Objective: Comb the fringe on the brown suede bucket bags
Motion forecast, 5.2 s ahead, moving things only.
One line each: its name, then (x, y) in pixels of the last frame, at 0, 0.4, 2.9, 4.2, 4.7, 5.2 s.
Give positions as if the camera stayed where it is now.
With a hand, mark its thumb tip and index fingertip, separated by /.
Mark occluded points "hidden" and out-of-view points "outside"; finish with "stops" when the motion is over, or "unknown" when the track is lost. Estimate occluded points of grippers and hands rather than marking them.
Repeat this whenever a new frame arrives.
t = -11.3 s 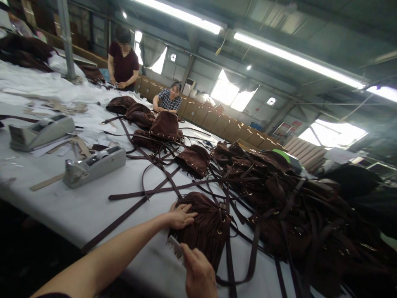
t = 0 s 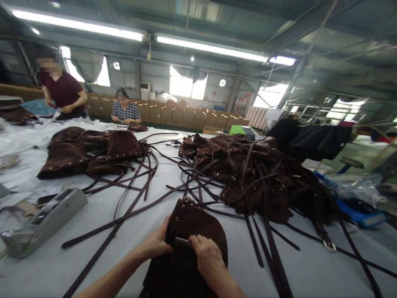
small pale comb: (184, 242) (173, 224) (244, 237) (277, 237) (295, 249) (313, 261)
brown suede fringed bucket bag: (189, 248) (189, 250) (216, 219) (238, 220) (239, 217) (238, 203)
left hand: (171, 249)/(177, 211) (162, 251)/(178, 221) (219, 194)/(216, 198) (240, 188)/(225, 191) (233, 177)/(225, 185) (239, 174)/(224, 179)
right hand: (202, 248)/(189, 242) (191, 228)/(180, 223) (258, 245)/(246, 238) (303, 247)/(285, 244) (232, 263)/(234, 262) (335, 274)/(314, 267)

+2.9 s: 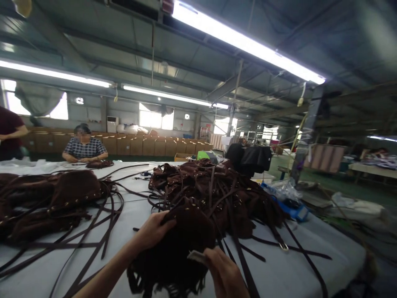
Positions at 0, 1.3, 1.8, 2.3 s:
small pale comb: (198, 257) (217, 246) (231, 252) (245, 258)
brown suede fringed bucket bag: (175, 248) (189, 240) (194, 238) (188, 224)
left hand: (176, 221)/(175, 225) (187, 210)/(179, 216) (185, 201)/(181, 210) (186, 198)/(176, 205)
right hand: (208, 260)/(200, 258) (231, 247)/(224, 251) (197, 296)/(200, 294) (256, 263)/(247, 263)

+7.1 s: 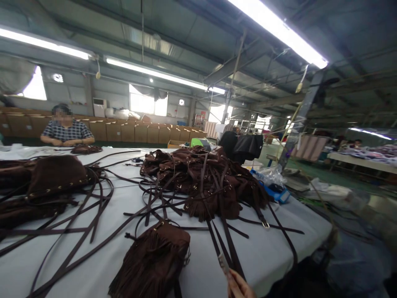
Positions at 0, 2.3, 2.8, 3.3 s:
brown suede fringed bucket bag: (155, 259) (149, 226) (143, 235) (145, 223)
left hand: (191, 283)/(193, 278) (162, 171)/(163, 173) (160, 177)/(161, 178) (163, 166)/(163, 166)

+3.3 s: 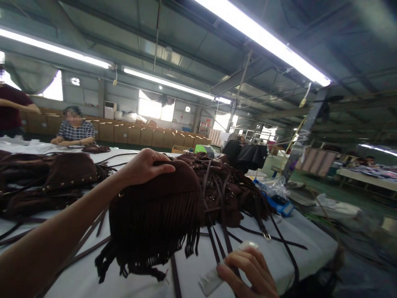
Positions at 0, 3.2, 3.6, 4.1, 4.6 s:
small pale comb: hidden hidden (119, 281) (129, 297) (132, 276)
brown suede fringed bucket bag: (156, 215) (144, 261) (145, 256) (145, 259) (125, 245)
left hand: (175, 168)/(173, 169) (108, 289)/(108, 276) (128, 249)/(127, 249) (126, 269)/(124, 243) (119, 237)/(127, 218)

